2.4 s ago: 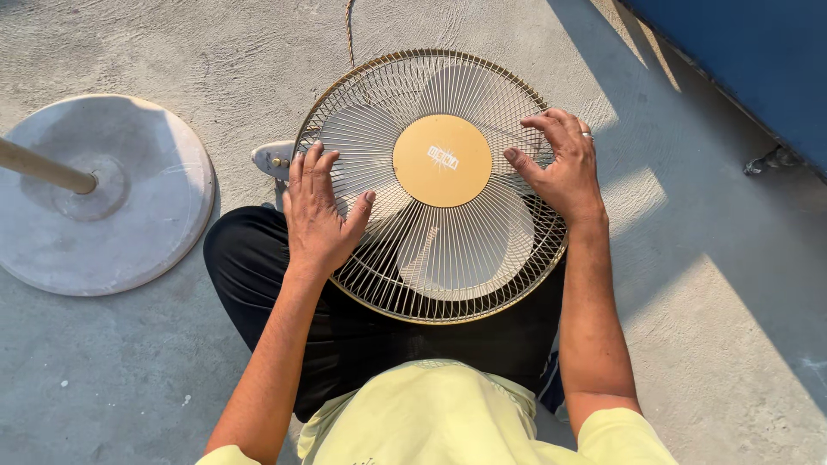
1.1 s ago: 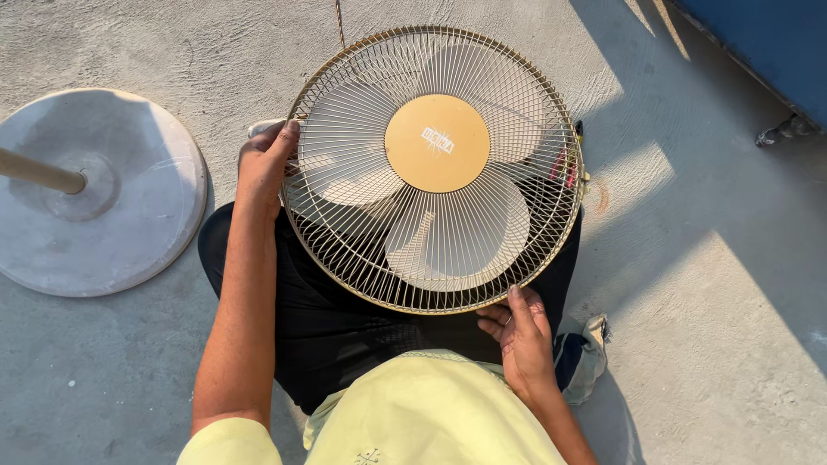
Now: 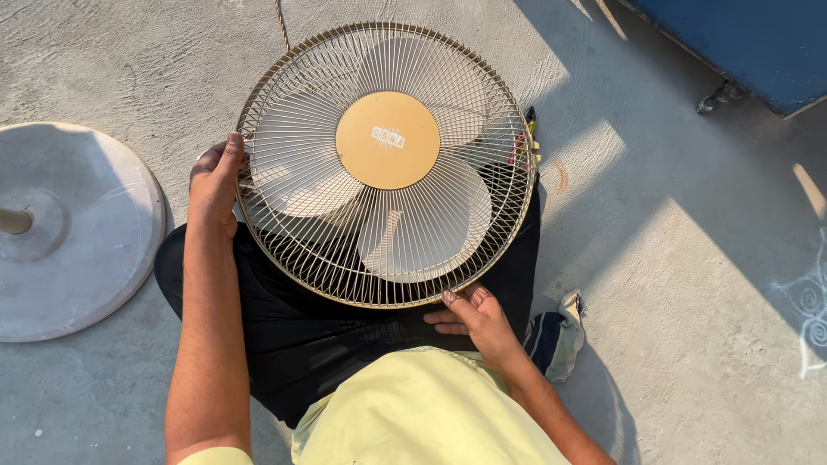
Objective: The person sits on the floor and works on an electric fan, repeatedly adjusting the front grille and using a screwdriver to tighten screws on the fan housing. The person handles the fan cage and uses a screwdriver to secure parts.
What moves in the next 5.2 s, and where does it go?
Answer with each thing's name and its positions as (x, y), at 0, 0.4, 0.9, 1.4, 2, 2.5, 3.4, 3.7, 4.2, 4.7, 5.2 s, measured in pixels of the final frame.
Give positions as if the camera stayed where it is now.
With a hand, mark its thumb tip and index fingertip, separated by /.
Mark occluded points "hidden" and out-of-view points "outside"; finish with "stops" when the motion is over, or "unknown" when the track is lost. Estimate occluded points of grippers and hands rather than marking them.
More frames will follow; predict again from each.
left hand: (242, 138)/(243, 143) (237, 134)/(233, 141) (229, 151)/(230, 152) (236, 161)/(242, 144) (233, 169)/(241, 151) (234, 156)/(246, 140) (254, 167)/(222, 124) (265, 168)/(236, 137) (303, 145)/(268, 99) (285, 106)/(270, 92) (249, 95)/(248, 92)
right hand: (451, 294)/(446, 289) (504, 232)/(501, 226) (533, 192)/(521, 180) (546, 191)/(533, 187) (539, 193)/(534, 193) (541, 191)/(537, 185) (465, 134)/(491, 90) (476, 121)/(494, 110) (488, 122)/(503, 125) (493, 134)/(508, 139) (497, 140)/(508, 145)

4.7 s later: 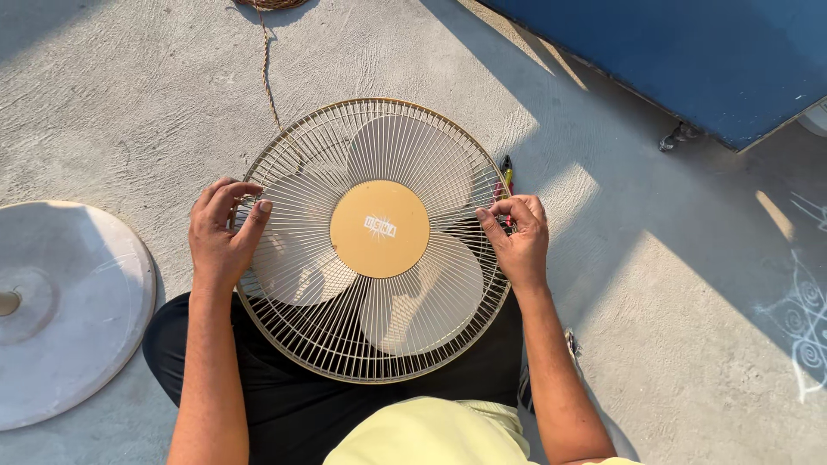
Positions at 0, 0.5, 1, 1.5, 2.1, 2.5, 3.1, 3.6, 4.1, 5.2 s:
left hand: (273, 201)/(258, 187) (237, 175)/(235, 171) (252, 227)/(239, 223) (234, 187)/(237, 193) (250, 196)/(237, 166) (250, 196)/(238, 168) (251, 196)/(241, 169) (278, 208)/(249, 167) (312, 204)/(287, 161) (308, 166)/(275, 137)
right hand: (477, 212)/(492, 213) (482, 218)/(493, 219) (481, 218)/(495, 221) (482, 226)/(494, 230) (560, 229)/(564, 218) (528, 243)/(521, 235) (530, 243)/(520, 238) (485, 233)/(493, 215) (487, 239)/(495, 235) (534, 259)/(535, 242)

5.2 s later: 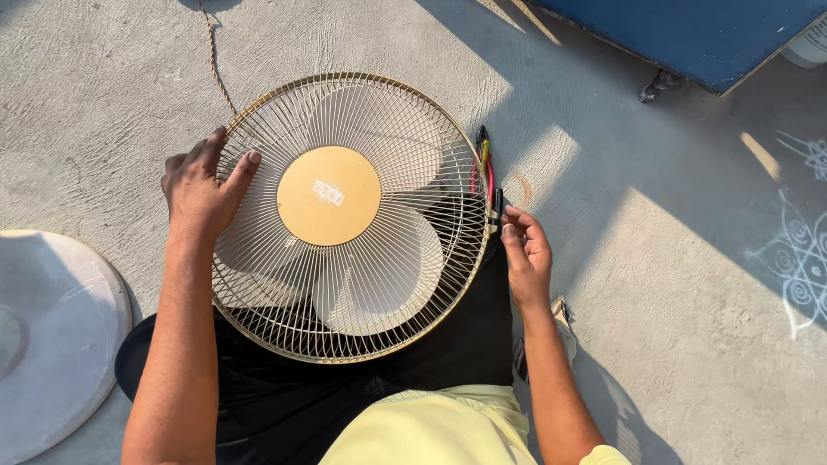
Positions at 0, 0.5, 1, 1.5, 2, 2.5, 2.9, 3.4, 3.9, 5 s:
fan head with gold wire cage: (346, 213) (338, 216) (325, 206) (340, 209) (331, 191) (344, 206) (348, 209) (345, 214) (346, 211) (350, 221)
left hand: (261, 158)/(223, 132) (242, 153)/(209, 135) (232, 143)/(203, 132) (194, 203)/(180, 193) (199, 206)/(195, 208) (186, 212)/(195, 213) (191, 216)/(198, 215) (189, 213)/(195, 207) (192, 208)/(200, 198) (191, 214)/(199, 201)
right hand: (510, 224)/(509, 207) (493, 224)/(487, 201) (493, 190)/(482, 176) (483, 129)/(466, 118) (477, 149)/(462, 140) (497, 173)/(486, 167) (481, 139)/(471, 142) (467, 154)/(481, 144) (470, 154)/(482, 149) (367, 72)/(368, 74)

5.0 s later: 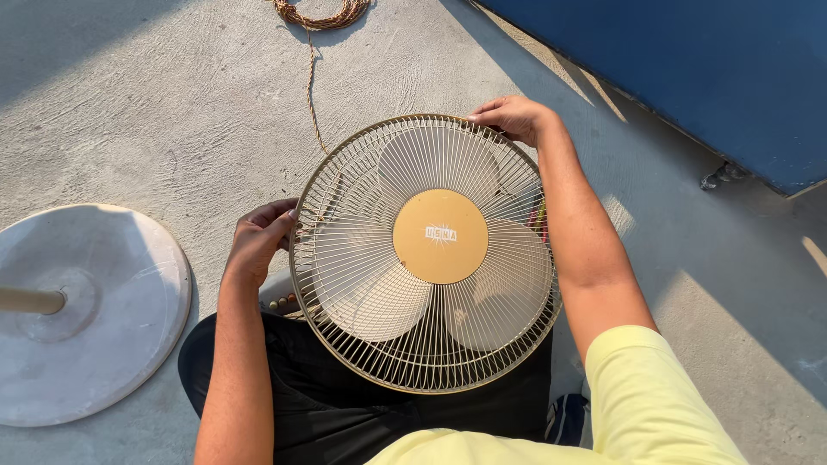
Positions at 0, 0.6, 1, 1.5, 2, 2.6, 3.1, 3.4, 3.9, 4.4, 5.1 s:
fan head with gold wire cage: (429, 249) (431, 250) (429, 253) (433, 258) (438, 253) (463, 254) (461, 241) (461, 235) (449, 244) (432, 244) (438, 243)
black-handled screwdriver: hidden hidden hidden hidden hidden hidden (548, 265) (545, 268) (567, 286) (587, 294) (581, 249)
left hand: (294, 214)/(300, 204) (295, 209)/(304, 201) (294, 207)/(303, 199) (297, 202)/(303, 194) (284, 225)/(300, 216) (538, 298)/(531, 241) (530, 297)/(518, 242) (529, 296)/(514, 243) (539, 230)/(519, 215) (556, 208)/(545, 203) (557, 191)/(554, 197)
right hand: (472, 120)/(470, 121) (462, 116)/(465, 120) (466, 123)/(465, 128) (484, 95)/(490, 84) (435, 279)/(449, 220) (578, 263)/(589, 243) (549, 223)/(556, 222) (546, 219)/(561, 220) (562, 292)/(560, 280) (586, 285)/(584, 289) (585, 253)/(583, 248)

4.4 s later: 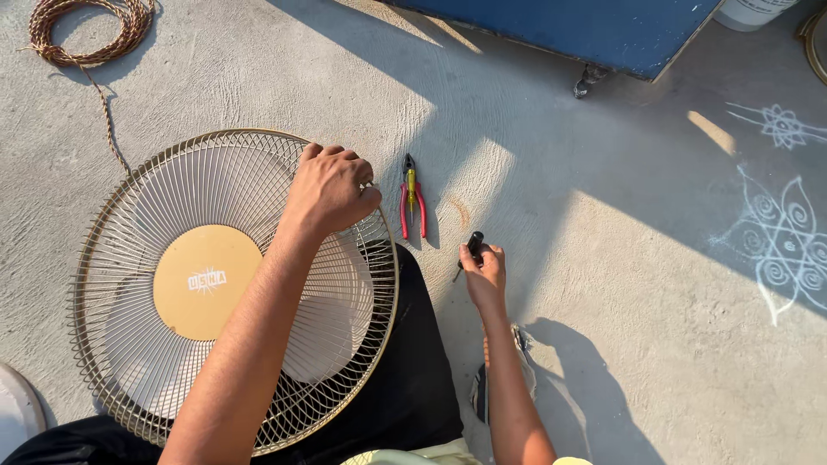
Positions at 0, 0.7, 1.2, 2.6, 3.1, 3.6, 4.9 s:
black-handled screwdriver: (469, 254) (416, 224) (415, 228) (399, 232) (405, 227) stops
left hand: (366, 193)/(359, 190) (355, 176)/(361, 181) stops
right hand: (464, 246)/(467, 250) (418, 229)/(421, 221) (416, 232)/(419, 223) (399, 241)/(400, 237) (402, 232)/(415, 222) (399, 236)/(405, 233) (399, 226)/(410, 228)

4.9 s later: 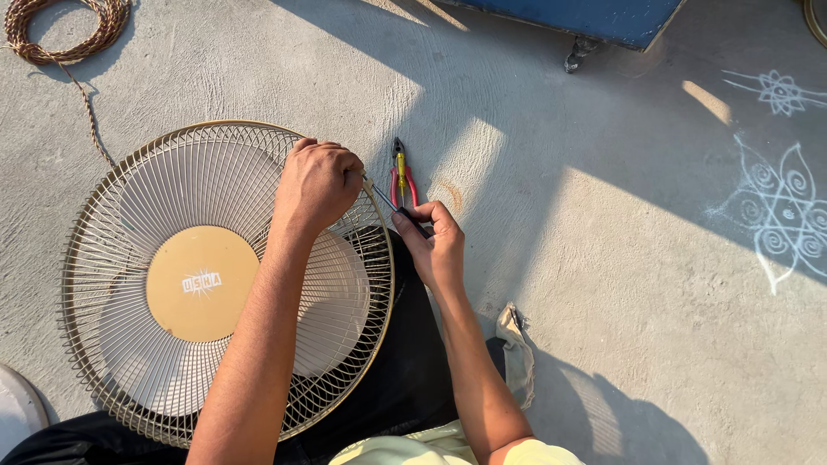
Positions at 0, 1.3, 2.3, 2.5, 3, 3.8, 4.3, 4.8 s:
fan head with gold wire cage: (225, 283) (225, 286) (223, 287) (224, 285) (220, 281) (229, 282) (245, 274) (237, 280)
black-handled screwdriver: (402, 213) (395, 222) (400, 213) (402, 214) (396, 214) (401, 245) (406, 283) (399, 294)
left hand: (350, 169)/(356, 180) (350, 169)/(356, 178) (352, 176)/(356, 183) (353, 170)/(356, 180) (350, 167)/(355, 179) (230, 114)/(213, 118) (208, 115)/(197, 137) (164, 112)/(163, 132)
right hand: (396, 216)/(407, 217) (389, 225)/(399, 218) (399, 199)/(395, 213) (393, 217)/(403, 203) (402, 200)/(394, 214) (384, 257)/(387, 231) (369, 313)/(377, 261) (371, 343)/(382, 255)

